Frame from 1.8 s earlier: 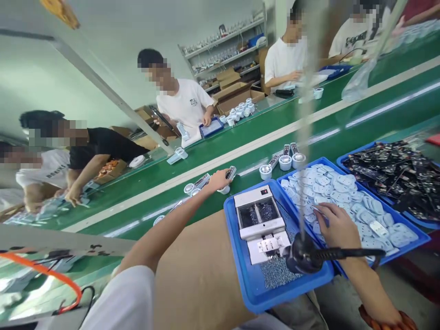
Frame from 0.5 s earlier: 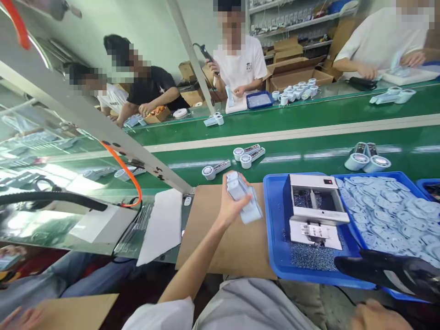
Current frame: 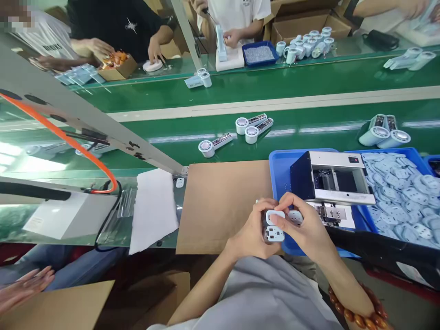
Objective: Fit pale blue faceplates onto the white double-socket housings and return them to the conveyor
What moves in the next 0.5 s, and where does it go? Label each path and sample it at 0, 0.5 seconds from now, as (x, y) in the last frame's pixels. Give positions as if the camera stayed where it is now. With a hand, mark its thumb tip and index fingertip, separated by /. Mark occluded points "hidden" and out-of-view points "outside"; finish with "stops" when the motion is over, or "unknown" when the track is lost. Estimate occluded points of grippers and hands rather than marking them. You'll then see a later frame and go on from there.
pale blue faceplate: (296, 217) (312, 225)
left hand: (278, 241)/(276, 210) (284, 235)/(276, 221)
right hand: (269, 212)/(280, 215) (308, 215)/(305, 213)

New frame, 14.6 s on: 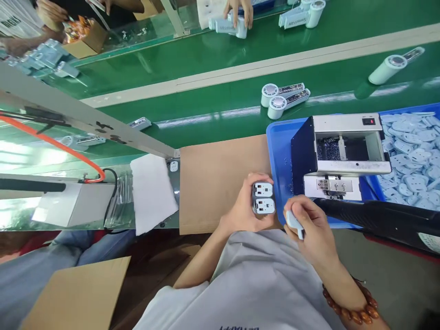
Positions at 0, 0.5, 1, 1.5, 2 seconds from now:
pair of white socket housings: (263, 198) (267, 201) (269, 206) (270, 205) (270, 193)
pale blue faceplate: (294, 222) (295, 200) (278, 194) (270, 194) (271, 181)
pale blue faceplate: hidden (307, 220) (301, 212) (295, 205) (302, 194)
left hand: (275, 212)/(268, 180) (276, 214)/(270, 184) (280, 218)/(262, 189) (281, 218)/(266, 201) (280, 202)/(267, 192)
right hand: (293, 201)/(284, 212) (290, 192)/(284, 190) (263, 192)/(285, 193) (282, 178)/(286, 192) (293, 191)/(306, 179)

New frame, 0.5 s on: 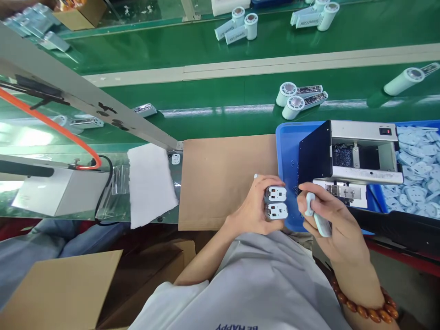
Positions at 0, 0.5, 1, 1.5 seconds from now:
pair of white socket housings: (276, 203) (278, 207) (279, 206) (281, 195)
pale blue faceplate: (310, 204) (292, 197) (280, 195) (282, 183)
pale blue faceplate: (322, 225) (316, 217) (310, 209) (317, 198)
left hand: (283, 216)/(283, 185) (286, 220)/(275, 191) (288, 220)/(278, 203) (289, 204)/(279, 193)
right hand: (306, 196)/(296, 192) (279, 194)/(296, 195) (300, 180)/(298, 195) (309, 195)/(322, 184)

